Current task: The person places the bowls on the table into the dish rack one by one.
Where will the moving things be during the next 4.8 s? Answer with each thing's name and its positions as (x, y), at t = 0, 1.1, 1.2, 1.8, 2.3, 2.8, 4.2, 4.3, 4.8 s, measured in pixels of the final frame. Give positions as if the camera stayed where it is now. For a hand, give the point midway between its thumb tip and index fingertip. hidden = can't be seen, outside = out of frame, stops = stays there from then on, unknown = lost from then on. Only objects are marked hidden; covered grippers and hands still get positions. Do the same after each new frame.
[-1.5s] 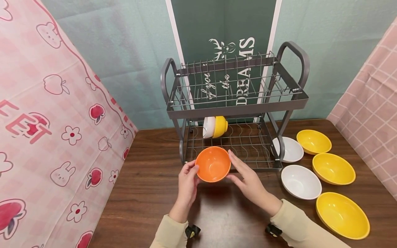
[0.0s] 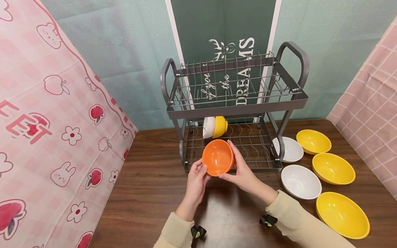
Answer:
orange bowl: (218, 158) (226, 144) (229, 141) (236, 128) (236, 127) (234, 126) (229, 125) stops
left hand: (210, 163) (214, 164) (214, 166) (214, 172) stops
right hand: (228, 160) (234, 145) (236, 141) (241, 127) (238, 126) (235, 126) (229, 124) stops

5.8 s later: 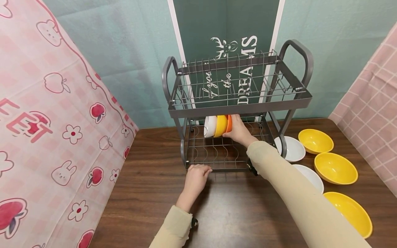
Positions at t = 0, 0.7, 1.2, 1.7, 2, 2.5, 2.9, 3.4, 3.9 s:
right hand: (230, 123) (231, 124) (231, 125) (238, 127) (244, 134) (262, 148) (283, 160) (294, 173) (293, 186)

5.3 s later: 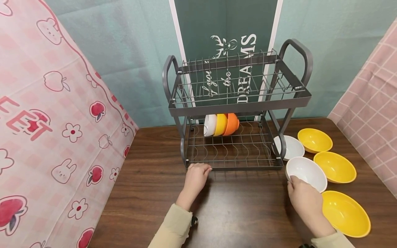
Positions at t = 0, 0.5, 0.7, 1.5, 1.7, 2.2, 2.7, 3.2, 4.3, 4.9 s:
white bowl: (306, 175) (302, 171) (299, 170) (266, 163) (257, 164) (245, 167) (239, 163) (237, 160) (236, 154) (246, 136)
left hand: (215, 170) (216, 170) (217, 170) (233, 169) (234, 167) (234, 167) (229, 165) (227, 164) (228, 162) (223, 164)
right hand: (298, 185) (293, 183) (289, 181) (260, 179) (251, 180) (241, 184) (239, 175) (248, 167) (244, 160) (253, 140)

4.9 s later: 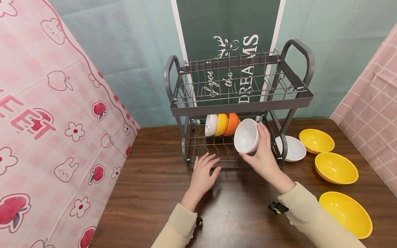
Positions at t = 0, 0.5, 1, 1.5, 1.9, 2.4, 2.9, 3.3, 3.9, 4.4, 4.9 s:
white bowl: (247, 136) (250, 128) (248, 127) (244, 126) (242, 125) stops
right hand: (254, 140) (256, 130) (253, 128) (249, 126) (246, 124) (243, 121) (242, 120) (242, 121) (242, 122) stops

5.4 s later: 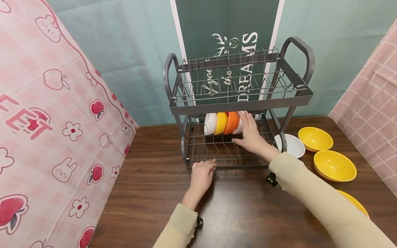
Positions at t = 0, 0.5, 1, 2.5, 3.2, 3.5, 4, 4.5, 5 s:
yellow bowl: (355, 203) (355, 203) (355, 203) (355, 203) (342, 209) (338, 207) (331, 194) (315, 177) (284, 162)
right hand: (241, 126) (246, 135) (276, 158) (328, 196) (327, 207) (322, 207) (316, 195) (301, 178) (271, 164)

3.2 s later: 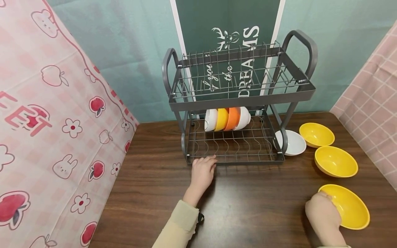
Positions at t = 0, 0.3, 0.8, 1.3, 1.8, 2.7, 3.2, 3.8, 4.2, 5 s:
yellow bowl: (344, 207) (340, 204) (333, 191) (317, 174) (285, 160) (246, 166) (240, 165) (229, 154) (228, 154) (222, 145)
left hand: (220, 164) (221, 164) (222, 164) (222, 164) (228, 164) (231, 161) (229, 163) (220, 159) (223, 160) (212, 158)
right hand: (328, 204) (323, 203) (317, 191) (302, 175) (271, 160) (237, 179) (234, 180) (240, 161) (237, 161) (229, 149)

